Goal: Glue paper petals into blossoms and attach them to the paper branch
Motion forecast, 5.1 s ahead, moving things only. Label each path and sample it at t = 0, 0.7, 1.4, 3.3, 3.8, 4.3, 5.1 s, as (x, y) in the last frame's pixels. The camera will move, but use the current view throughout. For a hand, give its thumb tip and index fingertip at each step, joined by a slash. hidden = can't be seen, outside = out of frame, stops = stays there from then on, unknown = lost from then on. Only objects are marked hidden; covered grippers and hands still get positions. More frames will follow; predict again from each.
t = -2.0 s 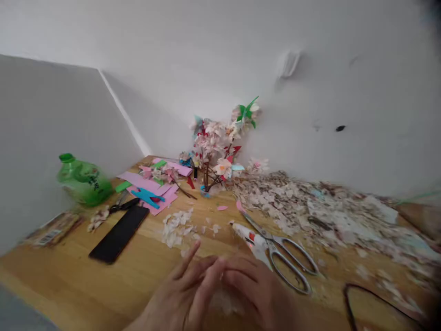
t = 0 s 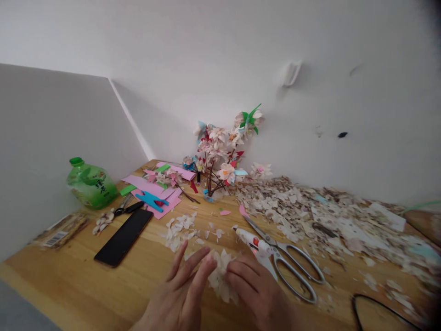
white paper blossom with pink center: (223, 276) (233, 274) (227, 274) (208, 292) stops
left hand: (186, 287)/(215, 260) (181, 261)/(178, 211) (207, 243)/(207, 238) (170, 232)/(174, 214) (165, 231)/(168, 211) (180, 225)/(182, 211) (181, 223)/(183, 208)
right hand: (234, 285)/(222, 281) (233, 264)/(235, 260) (226, 269)/(231, 263) unknown

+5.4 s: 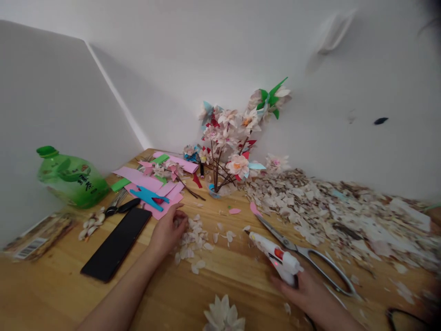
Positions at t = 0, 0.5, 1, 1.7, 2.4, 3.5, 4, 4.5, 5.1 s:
white hot glue gun: (278, 257) (286, 258) (285, 257) (287, 259) (286, 260) (287, 252) (275, 249) (276, 248) (286, 267)
small white paper petal: hidden hidden hidden hidden hidden (219, 250) (240, 272) (242, 279) (239, 275)
left hand: (184, 219)/(184, 205) (192, 241)/(199, 222) (186, 236)/(194, 212) (177, 234)/(183, 209) (176, 251)/(194, 229) (217, 256)/(211, 224) (239, 280)/(228, 237) (233, 272)/(224, 248) (244, 276)/(222, 246)
right hand: (274, 273)/(269, 254) (273, 266)/(269, 258) (271, 266)/(266, 259) (271, 267)/(267, 262) (270, 268)/(263, 260) (268, 264)/(266, 253) (250, 278)/(255, 257) (253, 275)/(258, 256) (258, 278)/(260, 271)

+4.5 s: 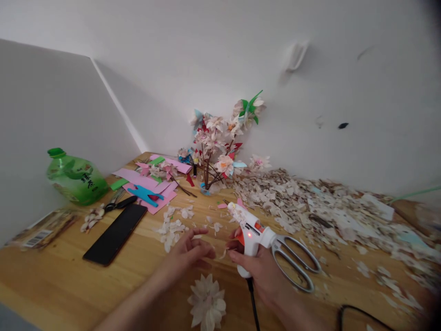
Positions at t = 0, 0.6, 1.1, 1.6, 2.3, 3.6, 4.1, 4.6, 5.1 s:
white hot glue gun: (252, 231) (259, 246) (256, 242) (262, 240) (258, 239) (267, 267) stops
small white paper petal: (221, 254) (219, 251) (227, 260) (229, 250) (225, 254) (215, 242) (217, 246) stops
left hand: (213, 247)/(209, 232) (222, 251)/(207, 231) (222, 258)/(212, 226) (230, 250)/(213, 230) (221, 252)/(212, 231) (213, 238)/(202, 230) (214, 242)/(203, 233) stops
right hand: (229, 250)/(235, 236) (234, 252)/(236, 247) (233, 255)/(237, 242) (234, 251)/(244, 245) (234, 257)/(241, 243) (256, 274)/(262, 288) (255, 275)/(268, 290) (257, 276)/(266, 286) (258, 276)/(271, 288)

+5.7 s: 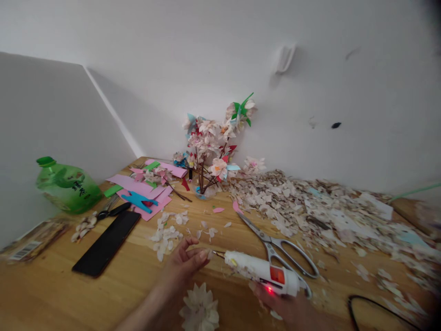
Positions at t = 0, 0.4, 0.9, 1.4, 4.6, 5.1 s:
white paper blossom with pink center: (199, 309) (199, 309) (199, 309) (195, 310) (207, 306) (210, 298)
white hot glue gun: (263, 274) (257, 257) (253, 265) stops
small white paper petal: (209, 254) (196, 248) (189, 253) (184, 259) hidden hidden
left hand: (207, 251)/(196, 243) (193, 246)/(185, 240) (186, 253)/(177, 244) (180, 258)/(173, 249) (184, 290)/(183, 259) (177, 270)/(187, 254)
right hand: (248, 286)/(263, 301) (247, 265)/(245, 261) (264, 269)/(267, 244) (208, 304)/(201, 309) unknown

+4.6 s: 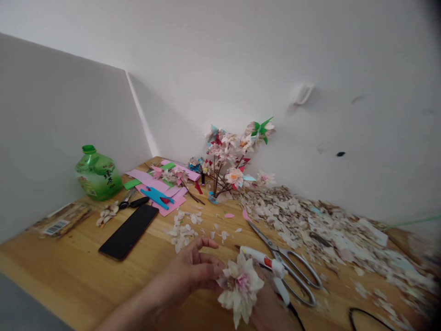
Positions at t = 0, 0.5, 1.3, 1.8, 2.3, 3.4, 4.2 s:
white paper blossom with pink center: (240, 287) (240, 282) (236, 274) (234, 272) (237, 269) (240, 255) (239, 249)
left hand: (225, 269)/(215, 247) (216, 253)/(218, 244) (211, 255)/(212, 237) (209, 258)/(208, 237) (205, 258)/(216, 245) (212, 291)/(199, 235) (215, 285)/(194, 235)

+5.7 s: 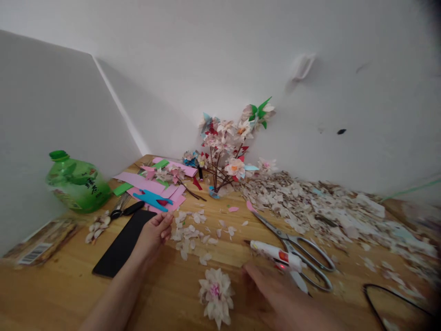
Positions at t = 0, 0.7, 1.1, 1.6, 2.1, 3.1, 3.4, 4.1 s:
left hand: (176, 213)/(171, 220) (161, 209)/(165, 239) (170, 212)/(175, 218) (187, 228)/(188, 214) (182, 223)/(184, 212) (171, 219)/(169, 209) (171, 220)/(169, 209) (195, 231)/(190, 225)
right hand: (264, 309)/(242, 285) (205, 223)/(195, 213) (213, 230)/(204, 214) (218, 230)/(210, 215) (213, 238)/(203, 228) (212, 239)/(205, 222) (214, 238)/(204, 225) (204, 232)/(195, 229)

